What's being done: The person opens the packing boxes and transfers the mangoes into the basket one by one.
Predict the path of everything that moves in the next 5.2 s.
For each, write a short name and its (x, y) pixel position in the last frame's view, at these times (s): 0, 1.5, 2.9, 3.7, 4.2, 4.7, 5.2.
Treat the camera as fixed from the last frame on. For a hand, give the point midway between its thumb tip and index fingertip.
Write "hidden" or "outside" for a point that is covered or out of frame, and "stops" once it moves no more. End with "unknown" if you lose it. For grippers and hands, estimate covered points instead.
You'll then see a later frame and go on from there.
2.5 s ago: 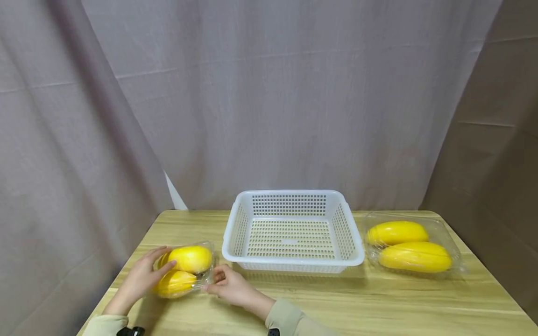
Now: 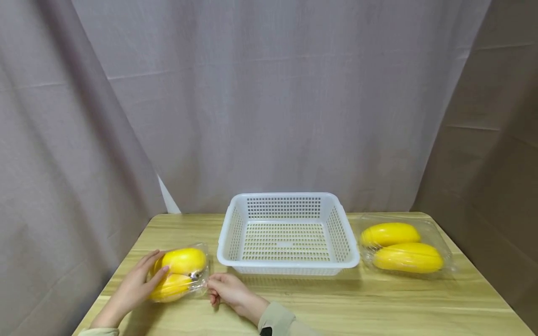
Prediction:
left hand: (177, 258) (183, 269) (175, 264) (152, 244) (157, 253) (161, 261) (161, 265)

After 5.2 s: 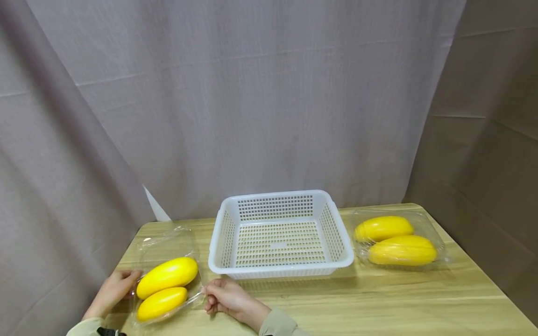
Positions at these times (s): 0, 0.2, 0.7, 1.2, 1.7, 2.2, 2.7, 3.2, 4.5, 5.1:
right hand: (212, 291) (212, 291) (213, 291) (214, 288) (213, 289) (193, 287) (188, 290) (183, 297) (175, 298) (174, 297)

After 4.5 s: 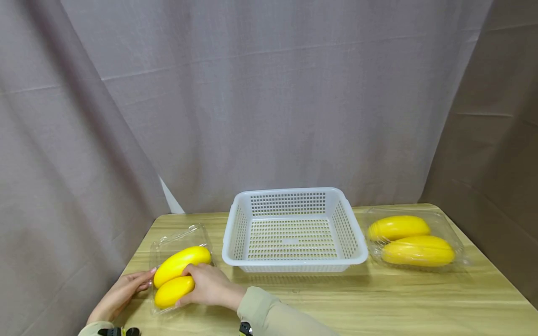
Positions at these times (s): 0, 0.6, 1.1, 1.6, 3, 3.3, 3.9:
small yellow mango: (176, 291) (175, 291) (174, 289) (176, 284) (183, 251) (189, 241) (204, 222)
right hand: (190, 288) (189, 288) (189, 283) (191, 277) (198, 245) (204, 237) (220, 218)

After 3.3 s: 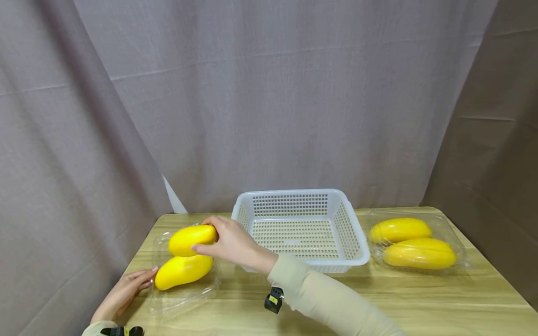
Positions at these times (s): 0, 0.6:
small yellow mango: (193, 240) (208, 221)
right hand: (208, 236) (223, 218)

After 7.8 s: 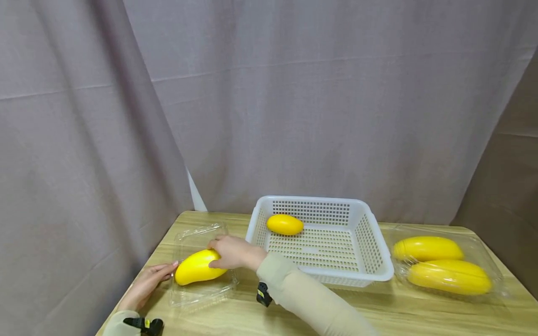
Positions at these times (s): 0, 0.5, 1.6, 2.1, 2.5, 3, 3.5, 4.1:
large yellow mango: (202, 267) (201, 274) (198, 280) (197, 274) (195, 267) (200, 258) (215, 247) (244, 233)
right hand: (219, 256) (212, 272) (208, 280) (207, 275) (205, 268) (210, 258) (225, 247) (255, 232)

